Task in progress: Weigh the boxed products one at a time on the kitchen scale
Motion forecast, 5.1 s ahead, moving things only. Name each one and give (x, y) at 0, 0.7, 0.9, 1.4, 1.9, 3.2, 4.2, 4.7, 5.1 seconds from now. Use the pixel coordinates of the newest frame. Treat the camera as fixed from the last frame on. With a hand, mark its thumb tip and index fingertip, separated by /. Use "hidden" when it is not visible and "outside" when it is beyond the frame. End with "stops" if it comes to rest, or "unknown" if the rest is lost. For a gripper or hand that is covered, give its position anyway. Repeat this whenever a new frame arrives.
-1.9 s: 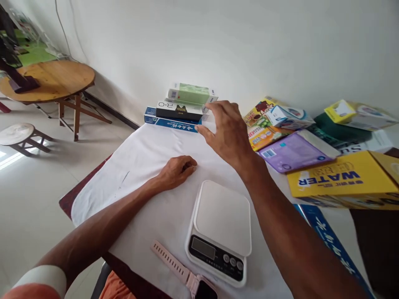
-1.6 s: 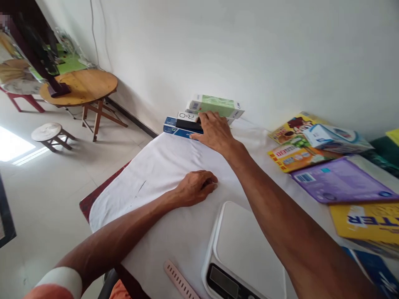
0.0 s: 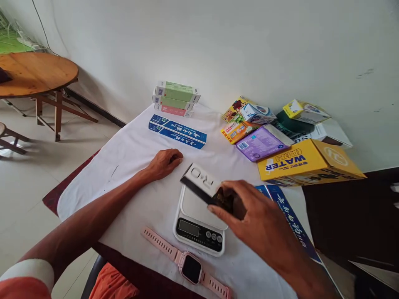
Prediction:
black and white R&O box: (215, 194) (215, 203) (253, 209) (305, 219) (305, 228) stops
blue toothpaste box: (178, 132) (178, 132) (178, 132) (178, 132) (177, 130) (216, 203) (336, 236) (329, 202) (329, 202)
right hand: (214, 196)/(222, 190) (215, 214)/(221, 198) (255, 222)/(268, 208) (296, 225)/(323, 218) (189, 142)/(193, 128) (218, 217)/(232, 193) (328, 236)/(352, 233) (262, 165)/(270, 149) (183, 106)/(187, 84)

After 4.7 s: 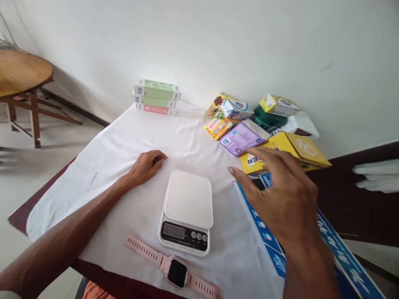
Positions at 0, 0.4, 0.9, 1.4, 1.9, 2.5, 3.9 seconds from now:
green and white toothpaste box: (157, 89) (155, 89) (155, 89) (155, 92) (160, 98) (159, 114) (210, 212)
green and white toothpaste box: (156, 101) (156, 101) (156, 101) (156, 101) (159, 110) (157, 126) (159, 125)
pink and white toothpaste box: (156, 110) (156, 110) (156, 110) (156, 110) (160, 116) (158, 131) (160, 134)
left hand: (162, 162)/(166, 161) (160, 161)/(166, 160) (160, 160)/(167, 160) (143, 116)/(136, 102) (146, 115)/(145, 104) (142, 133)/(141, 123) (177, 169)/(178, 170)
right hand: (234, 165)/(240, 149) (163, 107)/(165, 85) (156, 108)/(159, 97) (155, 107)/(158, 99) (165, 110)/(164, 103) (163, 131)/(163, 116) (199, 221)/(208, 198)

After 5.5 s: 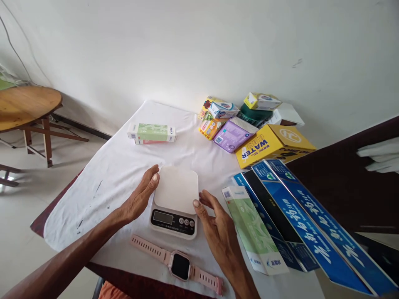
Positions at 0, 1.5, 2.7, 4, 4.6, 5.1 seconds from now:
green and white toothpaste box: (152, 132) (182, 192) (255, 219) (261, 228) stops
pink and white toothpaste box: (153, 141) (153, 141) (153, 141) (172, 153) (173, 189) (199, 196)
left hand: (154, 175)/(158, 165) (155, 159)/(157, 155) (159, 160)/(160, 157) (152, 159)/(158, 154) (154, 159)/(158, 154) (157, 158)/(158, 154)
right hand: (198, 200)/(201, 190) (185, 203)/(199, 177) (252, 231)/(277, 217) (167, 160)/(174, 145) (173, 202)/(186, 174) (201, 214)/(215, 194)

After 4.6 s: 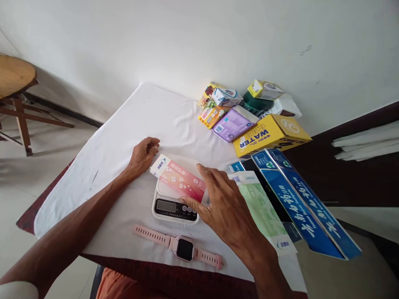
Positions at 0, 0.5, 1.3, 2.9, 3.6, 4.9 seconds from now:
pink and white toothpaste box: (181, 179) (209, 187) (289, 209) (237, 166) (202, 172) (175, 95)
left hand: (156, 148)/(159, 143) (159, 148)/(160, 143) (161, 148)/(160, 143) (223, 167)/(231, 155) (183, 190)/(199, 157) (233, 132)/(237, 121)
right hand: (181, 193)/(195, 164) (211, 204)/(226, 184) (228, 207)/(224, 201) (225, 188)/(216, 189) (229, 184)/(221, 200) (224, 186)/(219, 198)

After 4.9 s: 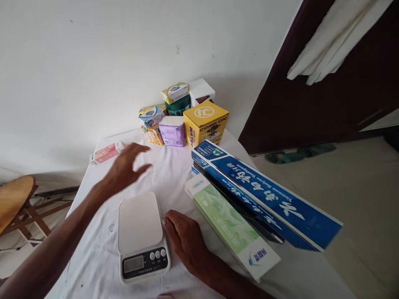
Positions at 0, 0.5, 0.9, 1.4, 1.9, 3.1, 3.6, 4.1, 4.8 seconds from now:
green and white toothpaste box: (222, 219) (222, 219) (222, 219) (222, 219) (222, 219) (222, 219) (228, 227) (198, 206) (138, 221)
green and white toothpaste box: (228, 223) (229, 230) (183, 200) (141, 213) (139, 214) (109, 146) (98, 153) stops
left hand: (149, 164)/(149, 152) (219, 211)/(231, 212) (171, 210)/(182, 190) (132, 232)/(137, 206) (126, 226)/(132, 205) (108, 151)/(105, 137) (212, 220)/(227, 207) (181, 214)/(193, 192) (129, 245)/(133, 206)
right hand: (167, 218)/(169, 233) (180, 237)/(165, 236) unknown

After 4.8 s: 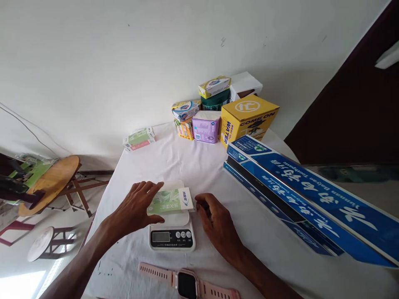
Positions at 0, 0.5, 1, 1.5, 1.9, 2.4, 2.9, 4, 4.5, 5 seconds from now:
blue toothpaste box: (305, 191) (305, 191) (305, 191) (305, 191) (314, 193) (241, 174) (165, 196) (139, 155) (139, 153) (145, 154)
green and white toothpaste box: (168, 201) (150, 167) (139, 131) stops
left hand: (159, 219)/(166, 187) (146, 177)/(147, 162) (137, 136)/(138, 130) (169, 134)/(168, 122) (274, 178)/(315, 163) (220, 180)/(231, 159) (152, 206)/(155, 193) (136, 161)/(137, 152) (138, 156)/(138, 147) (255, 189)/(282, 166)
right hand: (201, 204)/(195, 202) (200, 203)/(195, 203) (200, 202)/(196, 202) (202, 203)/(196, 204) (204, 207)/(198, 206) (204, 205)/(200, 206) (209, 197)/(207, 191) (204, 198)/(201, 195) (204, 198)/(201, 196) (205, 201)/(204, 206)

